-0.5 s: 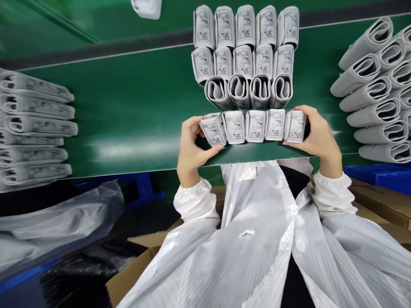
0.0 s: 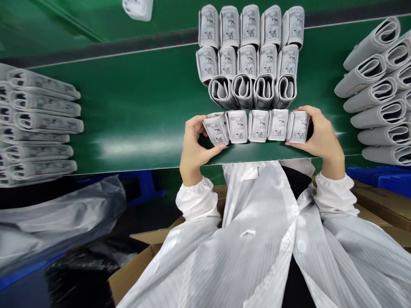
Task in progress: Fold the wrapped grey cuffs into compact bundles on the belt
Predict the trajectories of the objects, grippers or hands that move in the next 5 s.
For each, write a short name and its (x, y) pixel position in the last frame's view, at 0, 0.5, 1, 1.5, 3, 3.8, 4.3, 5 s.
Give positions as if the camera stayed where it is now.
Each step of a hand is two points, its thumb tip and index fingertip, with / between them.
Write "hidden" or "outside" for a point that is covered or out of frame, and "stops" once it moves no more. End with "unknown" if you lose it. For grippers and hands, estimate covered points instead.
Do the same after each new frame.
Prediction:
row of five folded grey cuffs: (258, 126) (258, 126) (257, 126) (251, 125) (259, 139) stops
row of grey printed cuffs: (258, 62) (258, 62) (258, 62) (258, 62) (258, 62) (266, 80) (265, 78) (260, 64)
single folded grey cuff: (207, 64) (207, 64) (207, 64) (207, 64) (207, 64) (219, 80) (217, 83) (213, 75)
left hand: (228, 148)/(205, 119) (227, 147)/(205, 119) (227, 148)/(204, 124) (223, 135)/(213, 132) (188, 114)/(206, 107) (226, 105)/(214, 63) (228, 109)/(214, 69) (225, 128)/(225, 90)
right hand: (283, 146)/(293, 108) (282, 145)/(292, 109) (283, 141)/(293, 110) (303, 110)/(297, 87) (302, 82)/(300, 77) (289, 100)/(297, 60) (285, 104)/(297, 67) (297, 108)/(303, 90)

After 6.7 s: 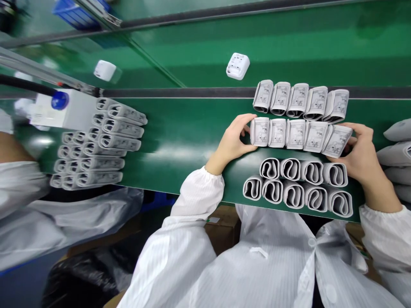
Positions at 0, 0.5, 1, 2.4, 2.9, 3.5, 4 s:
row of grey printed cuffs: (306, 136) (306, 136) (305, 136) (305, 137) (287, 145) stops
single folded grey cuff: (260, 132) (259, 132) (259, 132) (261, 135) (250, 139) stops
left hand: (260, 145)/(256, 118) (258, 144)/(256, 118) (256, 143)/(255, 118) (264, 150)/(258, 119) (261, 163)/(248, 116) stops
right hand: (315, 158)/(338, 128) (319, 156)/(340, 128) (320, 156)/(337, 128) (278, 151)/(269, 121) (277, 155)/(262, 129) stops

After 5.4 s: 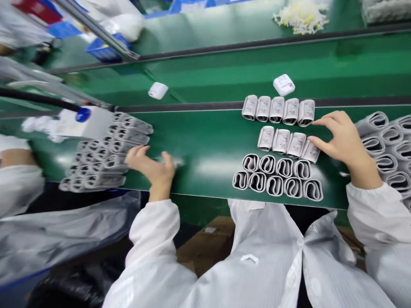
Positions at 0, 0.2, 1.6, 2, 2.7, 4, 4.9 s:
row of grey printed cuffs: (289, 143) (289, 142) (288, 135) (283, 139) stops
left hand: (171, 154)/(152, 150) (226, 146)/(224, 136) (267, 148)/(262, 119) (263, 148)/(257, 120) (261, 150)/(254, 120) (261, 144)/(257, 117) (262, 140)/(254, 120)
right hand: (307, 137)/(308, 125) (303, 150)/(306, 133) (316, 135)/(313, 137) (312, 134)/(308, 139) (308, 134)/(303, 132) (315, 134)/(311, 139) (315, 134)/(308, 138)

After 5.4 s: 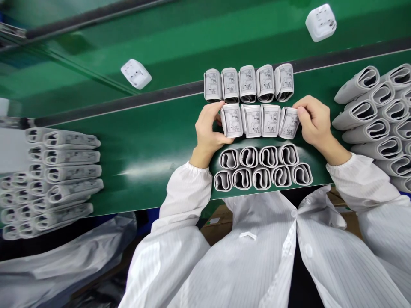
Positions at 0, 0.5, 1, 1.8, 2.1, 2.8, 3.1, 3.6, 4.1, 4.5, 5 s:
row of grey printed cuffs: (261, 121) (260, 118) (249, 119) (266, 116) (264, 123) stops
left hand: (236, 133)/(225, 102) (235, 140)/(225, 106) (252, 143)/(254, 99) (258, 104)/(265, 98) (258, 108)/(261, 109) (261, 105)/(263, 110) (261, 103)/(261, 107) (260, 103)/(262, 107) (258, 104)/(261, 108) (258, 106)/(260, 109) (259, 101)/(259, 107)
right hand: (298, 108)/(290, 115) (296, 112)/(291, 116) (270, 127)/(264, 108) (297, 100)/(282, 90) (314, 93)/(286, 105) (322, 86)/(293, 106) (321, 86)/(294, 105) (321, 86)/(297, 106) (315, 83)/(304, 107) stops

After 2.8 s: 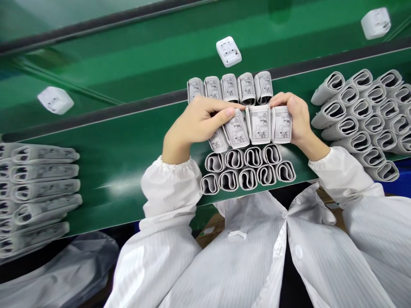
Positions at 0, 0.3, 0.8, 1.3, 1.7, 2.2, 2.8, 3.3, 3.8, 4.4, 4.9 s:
row of five grey printed cuffs: (230, 87) (230, 87) (230, 87) (230, 87) (230, 87) (230, 87) (230, 87) (230, 87) (231, 90) (254, 86) (252, 86)
left hand: (239, 109)/(245, 113) (238, 107)/(243, 111) (239, 107)/(244, 111) (238, 108)/(244, 112) (238, 110)/(243, 112) (237, 105)/(241, 111) (238, 106)/(239, 113) (242, 114)/(243, 102) (214, 115)/(194, 77) (221, 110)/(191, 56) (219, 112)/(188, 51)
right hand: (291, 90)/(272, 108) (290, 89)/(272, 108) (291, 89)/(276, 108) (285, 87)/(282, 109) (286, 87)/(281, 109) (288, 86)/(280, 110) (281, 89)/(279, 109) (279, 98)/(279, 108) (267, 101)/(271, 84) (297, 81)/(297, 78) (304, 88)/(297, 61)

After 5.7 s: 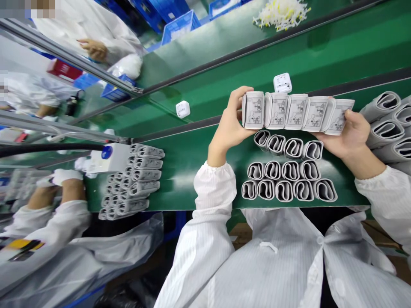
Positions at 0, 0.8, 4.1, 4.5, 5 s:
row of five grey printed cuffs: (297, 111) (297, 113) (286, 120) stops
left hand: (269, 128)/(254, 89) (269, 137)/(258, 88) unknown
right hand: (342, 109)/(330, 104) (341, 110)/(329, 102) (324, 112)/(319, 109) (324, 111)/(322, 107) (324, 110)/(323, 108)

